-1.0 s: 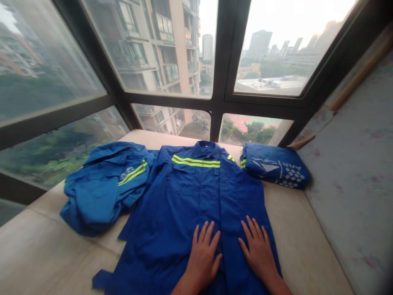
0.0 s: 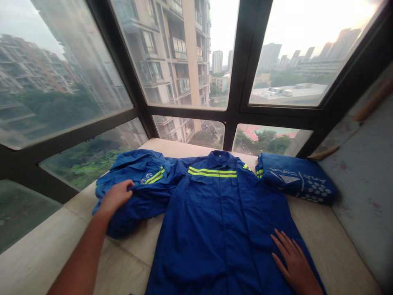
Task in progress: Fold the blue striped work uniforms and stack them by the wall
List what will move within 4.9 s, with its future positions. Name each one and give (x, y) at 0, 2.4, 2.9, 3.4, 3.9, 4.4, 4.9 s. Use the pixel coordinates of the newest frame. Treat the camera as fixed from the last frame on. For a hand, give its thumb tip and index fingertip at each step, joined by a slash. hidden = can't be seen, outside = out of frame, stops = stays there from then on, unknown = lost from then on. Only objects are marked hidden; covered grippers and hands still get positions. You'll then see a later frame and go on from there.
dark blue striped work shirt: (221, 221) (228, 230) (226, 222) (224, 215) (221, 210) (223, 213) (223, 223)
left hand: (133, 190)/(135, 191) (177, 182)/(179, 183) (180, 184)/(181, 185) (178, 183)/(176, 186) (175, 184)/(174, 185) (171, 188)/(169, 184) (165, 199)/(166, 193)
right hand: (273, 255)/(270, 236) outside (207, 224)/(203, 218) (207, 169)/(210, 165) (201, 163)/(202, 159) (206, 172)/(206, 166) (244, 251)/(242, 236)

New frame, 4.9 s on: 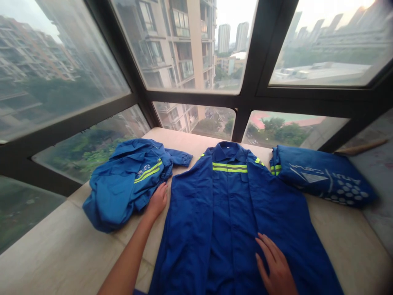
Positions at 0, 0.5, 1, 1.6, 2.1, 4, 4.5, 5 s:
dark blue striped work shirt: (232, 217) (232, 217) (231, 221) (230, 227) (234, 231) (214, 226) stops
left hand: (169, 195)/(170, 189) (170, 258)/(165, 251) unknown
right hand: (258, 257)/(256, 241) (289, 285)/(288, 265) (300, 294)/(297, 273) (273, 265)/(269, 243) (317, 282)/(317, 263) (230, 190)/(227, 183) (234, 180)/(233, 180) (233, 188)/(230, 179)

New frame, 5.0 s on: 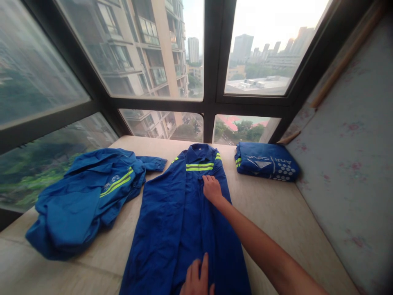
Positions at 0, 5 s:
dark blue striped work shirt: (190, 221) (221, 214)
left hand: (205, 281)/(212, 253) (234, 268)/(233, 245)
right hand: (205, 185)/(202, 178) (205, 175)/(202, 169)

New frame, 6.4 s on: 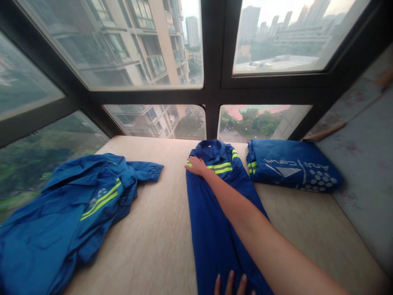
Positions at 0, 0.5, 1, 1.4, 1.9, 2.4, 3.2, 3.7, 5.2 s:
dark blue striped work shirt: (224, 221) (222, 221) (223, 230) (229, 250) (230, 252) (232, 255) (216, 209) (217, 207) (229, 251)
right hand: (186, 167)/(187, 160) (224, 167)/(223, 156) (223, 185)/(223, 172) outside outside outside (241, 191)/(238, 185) (249, 205)/(244, 195) (272, 271)/(258, 255)

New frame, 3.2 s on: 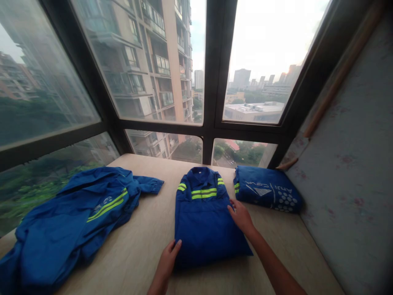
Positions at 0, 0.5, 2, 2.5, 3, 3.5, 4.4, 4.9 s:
dark blue striped work shirt: (206, 220) (207, 218) (214, 258) (215, 262) (214, 252) (211, 254) (211, 240) (214, 252)
left hand: (181, 238)/(181, 240) (182, 231)/(181, 229) (194, 291)/(198, 269) (175, 284)/(191, 282) (177, 280)/(189, 265) (176, 249)/(178, 247) (177, 252)/(174, 247) unknown
right hand: (227, 204)/(226, 200) (233, 218)/(230, 210) (250, 278)/(238, 264) (255, 269)/(243, 267) (259, 276)/(241, 261) (248, 246)/(242, 244) (243, 233)/(243, 235) (251, 251)/(247, 251)

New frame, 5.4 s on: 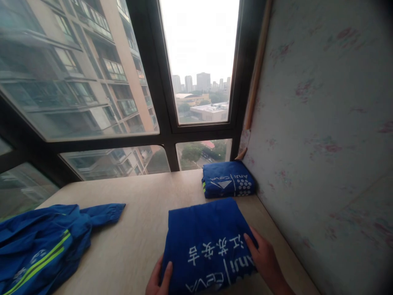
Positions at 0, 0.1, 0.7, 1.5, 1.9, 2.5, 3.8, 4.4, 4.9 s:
dark blue striped work shirt: (209, 244) (218, 217) (228, 174) (228, 176) (226, 175) (226, 175) (230, 179) stops
lighter blue striped work jacket: (37, 250) (37, 250) (37, 250) (37, 250) (37, 250) (37, 250) outside outside outside
left hand: (168, 263)/(168, 255) (179, 227)/(177, 219) (208, 176)/(206, 175) (199, 189)/(197, 189) unknown
right hand: (246, 237)/(243, 227) (254, 209)/(252, 200) (251, 169)/(249, 165) (245, 181)/(244, 176) (237, 163)/(235, 159) (236, 163)/(236, 162) (229, 258)/(227, 245) (227, 256)/(226, 242) (221, 251)/(220, 243)

